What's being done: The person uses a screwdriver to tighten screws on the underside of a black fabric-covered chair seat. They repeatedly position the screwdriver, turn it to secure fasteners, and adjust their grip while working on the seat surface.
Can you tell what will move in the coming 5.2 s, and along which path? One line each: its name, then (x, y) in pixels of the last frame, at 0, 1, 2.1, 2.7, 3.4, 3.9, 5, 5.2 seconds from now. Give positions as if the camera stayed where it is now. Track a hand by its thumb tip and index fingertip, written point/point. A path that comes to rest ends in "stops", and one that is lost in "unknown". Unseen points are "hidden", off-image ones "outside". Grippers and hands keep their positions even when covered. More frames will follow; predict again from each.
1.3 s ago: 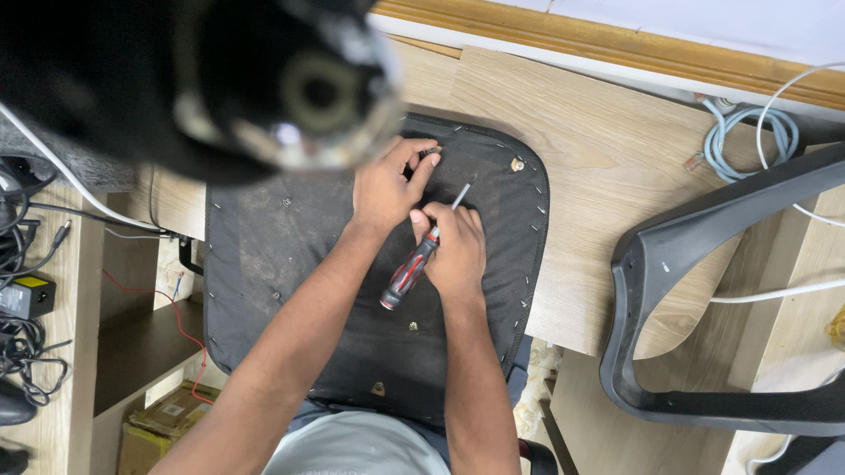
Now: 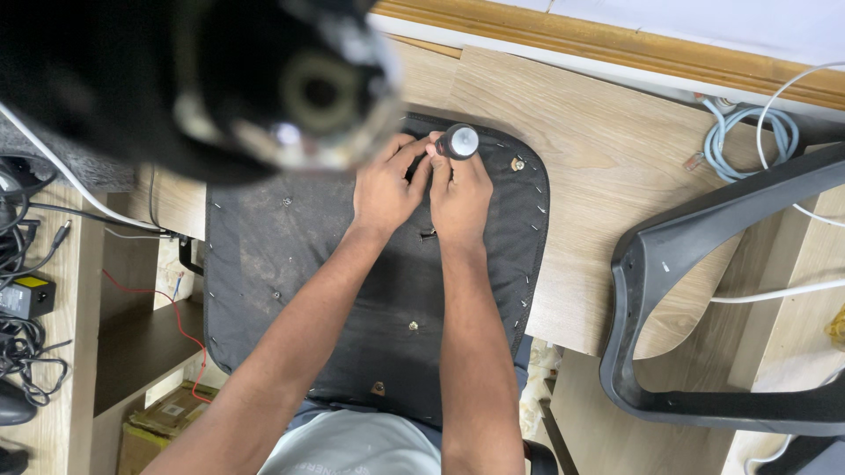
red and black screwdriver: (452, 145) (403, 135) (422, 127) (517, 171) (437, 175) (451, 162) stops
right hand: (434, 147)/(438, 137) (412, 148)/(411, 129) (422, 147)/(429, 134) (464, 173)/(463, 168) (443, 212)/(450, 193) (443, 206)/(451, 185) (441, 216)/(438, 200) (441, 214)/(439, 200)

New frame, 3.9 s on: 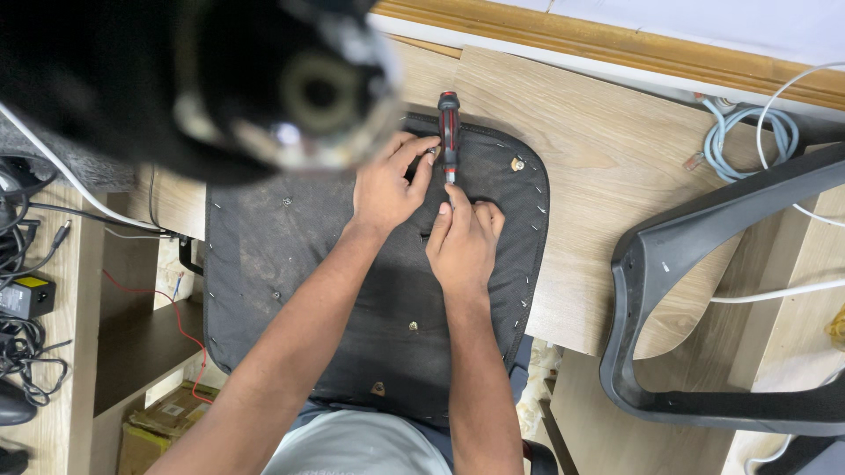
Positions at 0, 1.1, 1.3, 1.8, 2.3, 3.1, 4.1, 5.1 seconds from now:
left hand: (431, 157)/(434, 142) (435, 155)/(423, 145) (431, 157)/(431, 140) (432, 156)/(427, 146) (427, 154)/(434, 136) (432, 154)/(422, 147) (425, 153)/(420, 131) (440, 154)/(428, 145)
right hand: (443, 205)/(451, 184) (441, 215)/(437, 200) (441, 214)/(439, 200) (447, 215)/(444, 203) (444, 217)/(443, 208) (446, 225)/(438, 216) (441, 225)/(436, 219) (449, 228)/(442, 227)

